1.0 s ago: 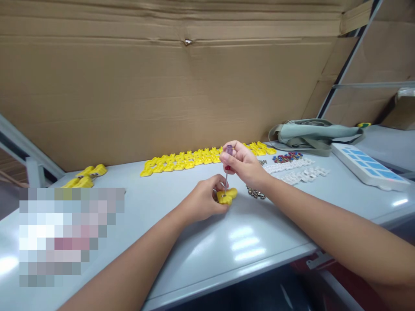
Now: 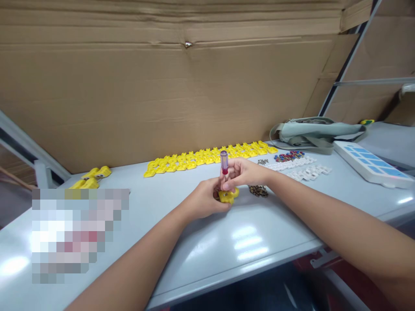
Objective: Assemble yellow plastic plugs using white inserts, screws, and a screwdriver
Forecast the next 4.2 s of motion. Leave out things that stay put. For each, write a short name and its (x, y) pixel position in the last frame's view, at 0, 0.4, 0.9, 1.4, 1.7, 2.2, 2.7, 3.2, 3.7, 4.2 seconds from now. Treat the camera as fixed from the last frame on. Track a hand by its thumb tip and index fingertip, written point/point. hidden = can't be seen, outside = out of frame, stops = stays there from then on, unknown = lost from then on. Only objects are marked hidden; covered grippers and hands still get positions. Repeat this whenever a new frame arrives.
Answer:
purple-handled screwdriver: (225, 169) (220, 166) (228, 168) (220, 166) (221, 171) (219, 191) (228, 168) (227, 176) (231, 185) (227, 183)
yellow plug cover: (228, 194) (229, 194) (229, 195) (229, 194) (227, 195) (227, 190) (226, 177) (219, 171) stops
left hand: (230, 206)/(234, 193) (231, 208)/(234, 194) (232, 204)/(233, 193) (232, 205)/(231, 194) (229, 205)/(224, 190) (227, 203)/(213, 185) (226, 202)/(220, 182) (220, 176)/(222, 174) (220, 175)/(219, 178) (218, 173)/(221, 175)
right hand: (225, 189)/(218, 180) (225, 184)/(222, 188) (226, 189)/(222, 188) (225, 183)/(221, 182) (228, 189)/(226, 183) (228, 201)/(230, 193) (227, 189)/(226, 180) (224, 179)/(218, 169) (222, 182)/(216, 170) (223, 178)/(221, 171)

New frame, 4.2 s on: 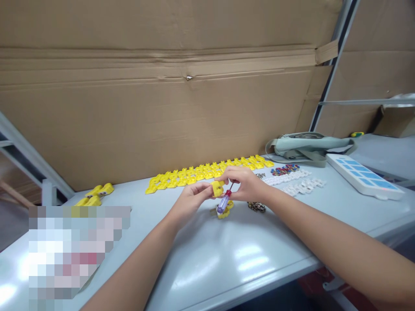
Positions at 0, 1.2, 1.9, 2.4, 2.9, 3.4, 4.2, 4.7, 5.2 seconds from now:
purple-handled screwdriver: (226, 199) (251, 166) (256, 170) (222, 197) (223, 192) (221, 184) (229, 170) (226, 178) (224, 180)
yellow plug cover: (217, 188) (211, 183) (210, 182) (216, 190) (135, 184) (147, 179) stops
left hand: (217, 189)/(220, 191) (208, 182)/(205, 183) (211, 185)/(208, 186) (218, 198)/(218, 200) (130, 185)/(129, 187) (146, 182)/(143, 189) (230, 219)/(228, 209) stops
right hand: (222, 194)/(220, 187) (256, 169)/(255, 170) (261, 173)/(263, 173) (223, 196)/(216, 194) (229, 189)/(222, 190) (224, 185)/(222, 184) (222, 174)/(222, 152) (219, 184)/(217, 167) (218, 185)/(216, 168)

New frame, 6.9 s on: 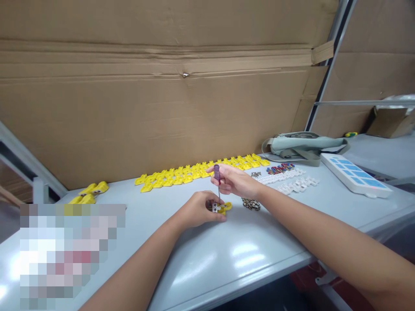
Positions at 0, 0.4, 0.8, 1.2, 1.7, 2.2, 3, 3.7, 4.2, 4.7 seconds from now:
purple-handled screwdriver: (218, 179) (218, 178) (216, 178) (219, 182) (216, 176) (219, 181) (219, 166) (214, 174) (212, 177) (209, 187)
left hand: (227, 219)/(225, 207) (225, 219)/(225, 208) (224, 220)/(224, 207) (221, 220)/(224, 205) (218, 220)/(224, 205) (220, 219)/(223, 208) (215, 208)/(219, 213) (214, 201)/(211, 208) (214, 194)/(208, 204) (216, 193)/(209, 209)
right hand: (219, 169)/(211, 176) (220, 167)/(214, 182) (216, 184)/(215, 183) (216, 197)/(219, 190) (218, 187)/(215, 194) (218, 195)/(221, 192) (220, 177)/(219, 178) (215, 184)/(218, 188) (218, 192)/(218, 190) (218, 201)/(217, 198)

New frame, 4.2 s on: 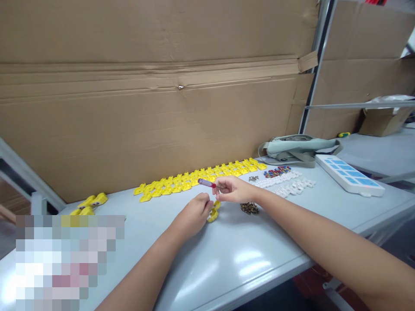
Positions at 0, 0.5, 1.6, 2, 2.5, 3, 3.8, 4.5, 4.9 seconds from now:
purple-handled screwdriver: (210, 184) (208, 194) (205, 191) (207, 192) (238, 181) (223, 168) (217, 183) (219, 187) (220, 187)
left hand: (213, 200)/(208, 211) (215, 199)/(209, 216) (207, 190)/(205, 204) (204, 187)/(206, 203) (221, 218)/(213, 210) (213, 224)/(219, 212) (219, 217)/(220, 215) stops
right hand: (217, 199)/(216, 196) (217, 208)/(216, 204) (209, 201)/(209, 195) (212, 195)/(210, 190) (249, 182)/(245, 181) (227, 170)/(224, 173) (215, 186)/(212, 169) (216, 176)/(221, 177) (216, 184)/(219, 181)

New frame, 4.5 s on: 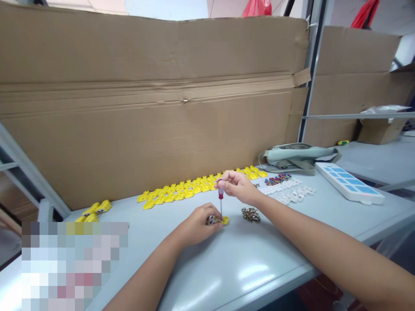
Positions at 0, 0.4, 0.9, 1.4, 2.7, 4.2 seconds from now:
right hand: (218, 183)/(223, 185) (218, 191)/(222, 188) (217, 190)/(217, 191) (220, 186)/(215, 194) (218, 209)/(224, 207) (221, 206)/(221, 213)

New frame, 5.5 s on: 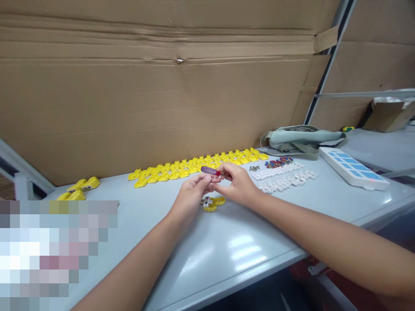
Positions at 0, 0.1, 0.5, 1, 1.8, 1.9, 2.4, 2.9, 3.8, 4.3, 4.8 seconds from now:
purple-handled screwdriver: (213, 172) (215, 171) (214, 174) (214, 177) (210, 170) (209, 175) (220, 185) (224, 203) (221, 201) (221, 207) (239, 175)
left hand: (215, 176)/(219, 179) (215, 175)/(219, 179) (215, 176)/(218, 176) (212, 177)/(215, 176) (212, 176)/(212, 177) (211, 177)/(212, 177) (216, 185)/(218, 191) (220, 189)/(219, 203) (217, 184)/(212, 198) (210, 179)/(202, 195) (217, 176)/(212, 183)
right hand: (211, 185)/(221, 182) (211, 184)/(222, 182) (212, 183)/(216, 178) (214, 180)/(210, 179) (212, 182)/(211, 180) (212, 184)/(210, 179) (219, 187)/(217, 186) (223, 195)/(222, 199) (219, 189)/(214, 193) (219, 189)/(218, 196) (248, 180)/(244, 179)

